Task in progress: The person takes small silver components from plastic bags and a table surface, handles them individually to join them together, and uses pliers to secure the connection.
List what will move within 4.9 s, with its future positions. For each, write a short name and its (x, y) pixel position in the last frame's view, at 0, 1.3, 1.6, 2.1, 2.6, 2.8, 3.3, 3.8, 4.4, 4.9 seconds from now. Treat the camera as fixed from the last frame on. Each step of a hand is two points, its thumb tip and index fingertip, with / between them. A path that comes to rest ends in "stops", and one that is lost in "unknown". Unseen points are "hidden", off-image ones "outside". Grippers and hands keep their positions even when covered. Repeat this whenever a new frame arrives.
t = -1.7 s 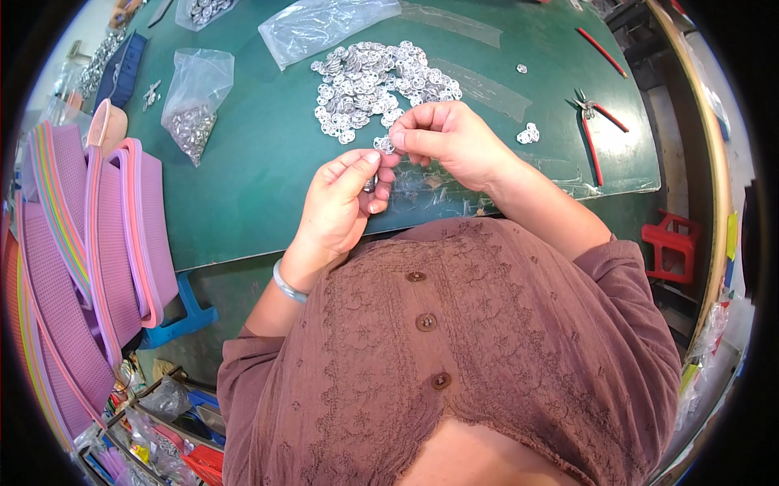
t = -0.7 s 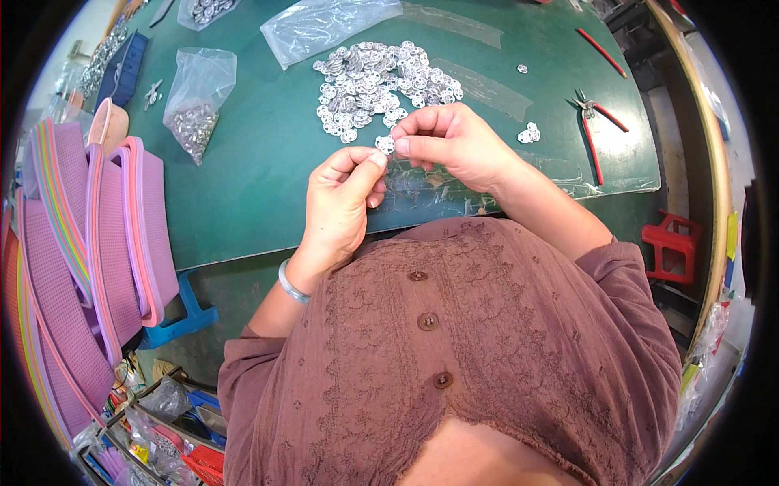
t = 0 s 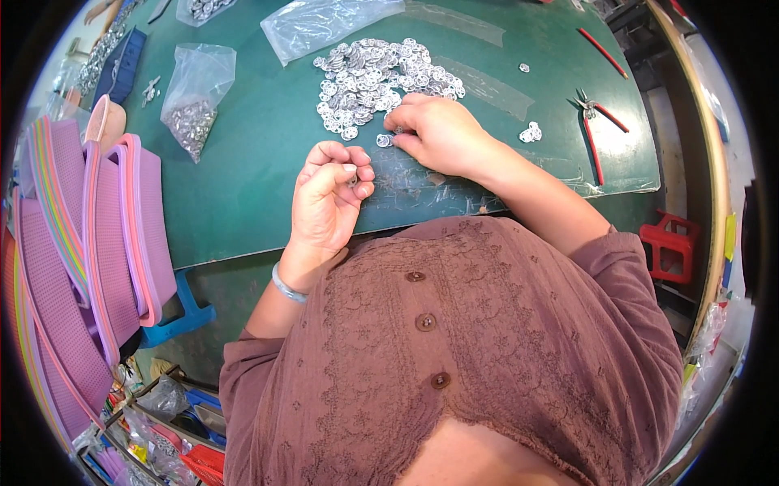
red-handled pliers: (595, 122) (595, 122) (595, 122) (595, 122) (595, 122) (595, 122) (595, 122) (612, 132) (466, 181) (451, 174)
silver openwork disc: (383, 141) (383, 141) (384, 150) (426, 147) (431, 153) (438, 156) (442, 143) (374, 190) (397, 222) (384, 197)
handful of silver discs: (353, 181) hidden hidden hidden (376, 185) (382, 189) hidden hidden hidden hidden
left hand: (349, 163)/(343, 157) (368, 160)/(363, 146) (371, 158)/(362, 155) (394, 153)/(390, 156) (389, 150)/(400, 161) (394, 155)/(408, 166) (378, 152)/(379, 151) (356, 165)/(355, 166) (371, 176)/(369, 169) (371, 170)/(369, 165)
right hand: (400, 136)/(392, 125) (522, 124)/(517, 116) (532, 123)/(527, 119) (418, 151)/(408, 138) (417, 149)/(416, 144) (420, 151)/(418, 146) (583, 148)/(603, 103) (605, 136)/(611, 114) (478, 186)/(489, 165) (467, 182)/(480, 164)

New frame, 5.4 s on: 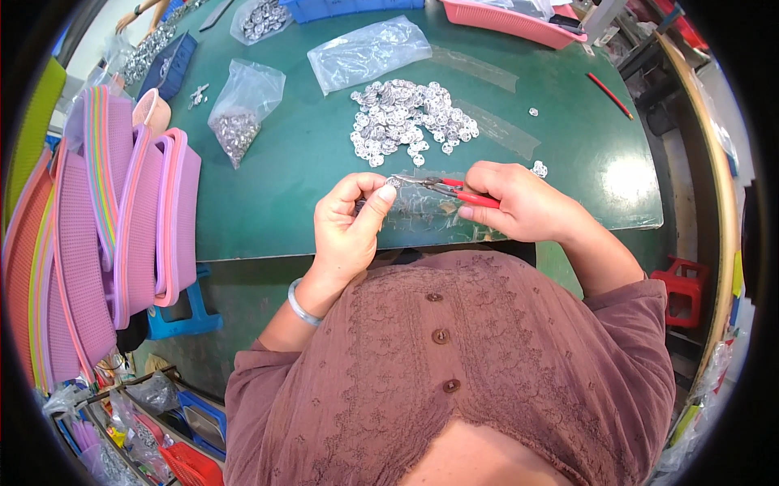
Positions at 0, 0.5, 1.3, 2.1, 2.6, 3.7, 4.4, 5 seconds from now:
red-handled pliers: (449, 188) (444, 190) (446, 185) (444, 186) (435, 181) (483, 149) (597, 159) (599, 163)
silver openwork disc: (392, 183) (390, 183) (389, 179) (389, 177) (387, 175) (385, 164) (415, 168) (422, 176)
left hand: (389, 190)/(390, 190) (391, 184)/(388, 192) (390, 181)/(391, 187) (392, 179)/(391, 187) (389, 174)/(389, 185) (383, 170)/(388, 169) (409, 172)/(414, 172) (413, 183)/(418, 182)
right hand: (465, 215)/(478, 198) (460, 216)/(472, 209) (458, 212)/(464, 199) (455, 211)/(463, 198) (456, 204)/(463, 188) (486, 174)/(500, 163) (576, 153)/(585, 139) (430, 172)/(428, 176)

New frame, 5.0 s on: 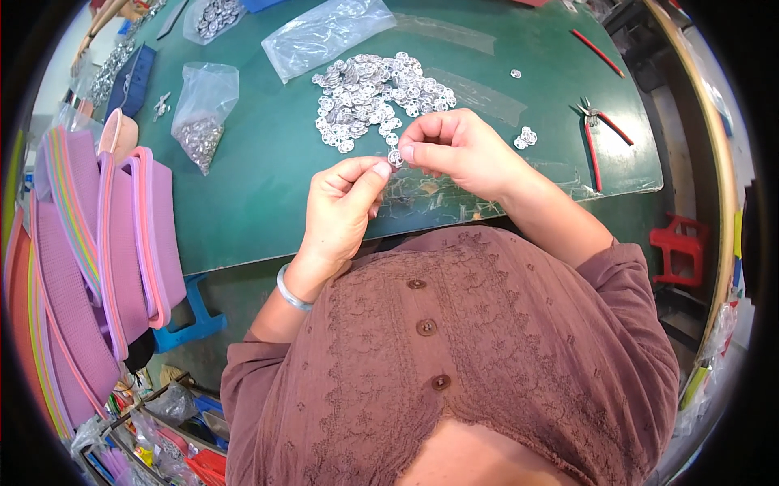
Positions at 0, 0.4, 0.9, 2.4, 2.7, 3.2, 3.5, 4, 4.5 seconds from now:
silver openwork disc: (396, 158) (395, 158) (392, 158) (388, 159) (388, 160) (393, 147) (393, 157) (382, 171) hidden
right hand: (404, 153)/(402, 157) (402, 150)/(402, 155) (400, 153)/(398, 157) (397, 154)/(394, 158) (396, 155)/(394, 159) (402, 140)/(399, 145) (400, 147)/(402, 157) (388, 172)/(383, 162) (368, 191)/(380, 177)

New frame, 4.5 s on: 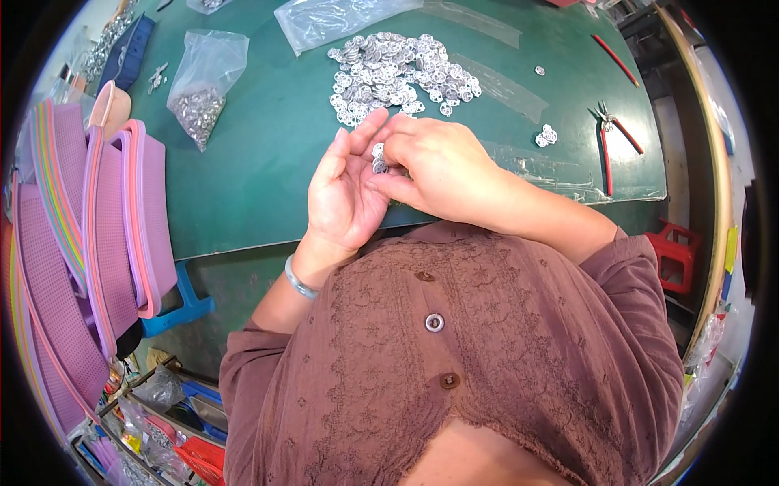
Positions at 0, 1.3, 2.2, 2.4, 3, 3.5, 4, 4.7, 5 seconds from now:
handful of silver discs: (379, 158) (365, 162) (360, 161) stops
left hand: (341, 130)/(386, 114) (352, 151)/(365, 117) (336, 143)/(358, 117) (334, 143)/(357, 119) (329, 140)/(357, 122) (327, 141)/(358, 122) unknown
right hand: (387, 177)/(399, 162) (400, 141)/(406, 146) (400, 145)/(401, 152) (398, 147)/(399, 154) stops

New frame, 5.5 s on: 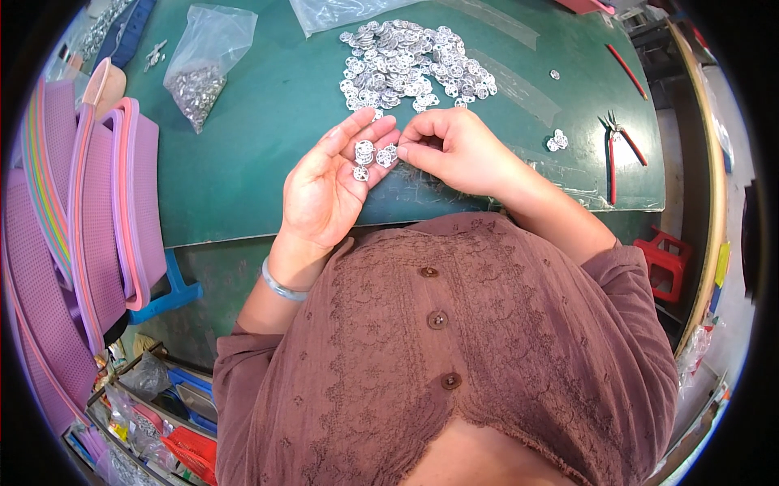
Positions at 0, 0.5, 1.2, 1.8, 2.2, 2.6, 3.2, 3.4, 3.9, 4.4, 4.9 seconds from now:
silver openwork disc: (391, 153) (389, 165) (405, 169) (408, 174) (399, 162) (382, 144) (372, 140) (367, 145) (356, 155) hidden hidden
handful of silver discs: (366, 158) (368, 163) (384, 169) (387, 171) (379, 161) (362, 147) (351, 143) (347, 148) (336, 159) (354, 171) (347, 151)
left hand: (337, 126)/(371, 112) (338, 128)/(376, 117) (368, 150)/(393, 127) (368, 153)/(394, 130) (361, 145)/(383, 120) (339, 132)/(359, 107) (327, 128)/(350, 99) (323, 134)/(344, 103) (309, 147)/(330, 115) (358, 139)/(360, 118) (353, 114)/(358, 103)
right hand: (404, 150)/(407, 150) (385, 152)/(378, 143) (396, 127)/(398, 127) (399, 132)/(406, 129) (430, 117)/(430, 115) (485, 341)/(505, 301) (453, 398)/(452, 378) (447, 408)/(448, 382) (525, 415)/(566, 394) (527, 191)/(533, 185) (537, 181)/(542, 175)

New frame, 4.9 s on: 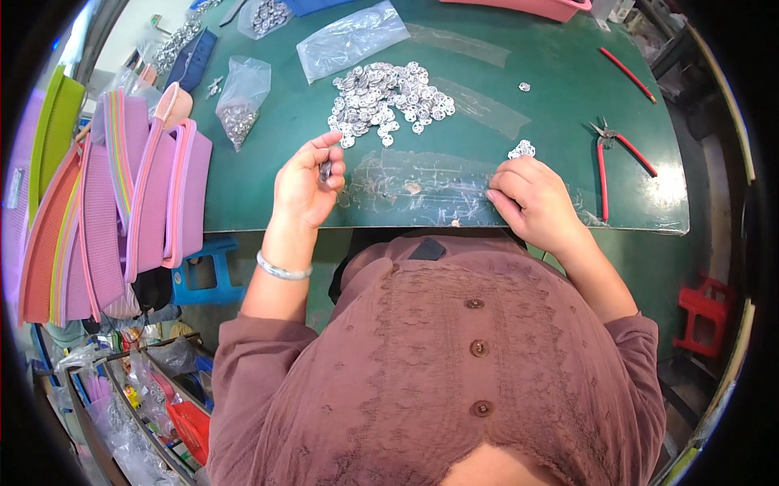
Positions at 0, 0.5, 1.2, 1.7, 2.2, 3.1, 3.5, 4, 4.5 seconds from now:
handful of silver discs: (325, 170) hidden hidden hidden hidden hidden (362, 182) (357, 189) (357, 190)
silver openwork disc: hidden hidden (362, 130) (376, 139) (389, 154) (411, 154) (515, 156) hidden hidden
left hand: (325, 141)/(336, 134) (360, 125)/(356, 120) (369, 135)/(366, 127) (375, 147)/(371, 140) (384, 159)/(380, 154) (403, 163)/(405, 161) (374, 156)/(388, 153) (366, 166)/(379, 155) (365, 165)/(378, 161)
right hand: (496, 194)/(499, 187) (493, 183)/(497, 178) (429, 160)/(436, 155) (425, 159)/(428, 152) (402, 156)/(399, 152) (417, 148)/(419, 157) (517, 148)/(519, 153) (461, 134)/(457, 129) (435, 129)/(427, 125)

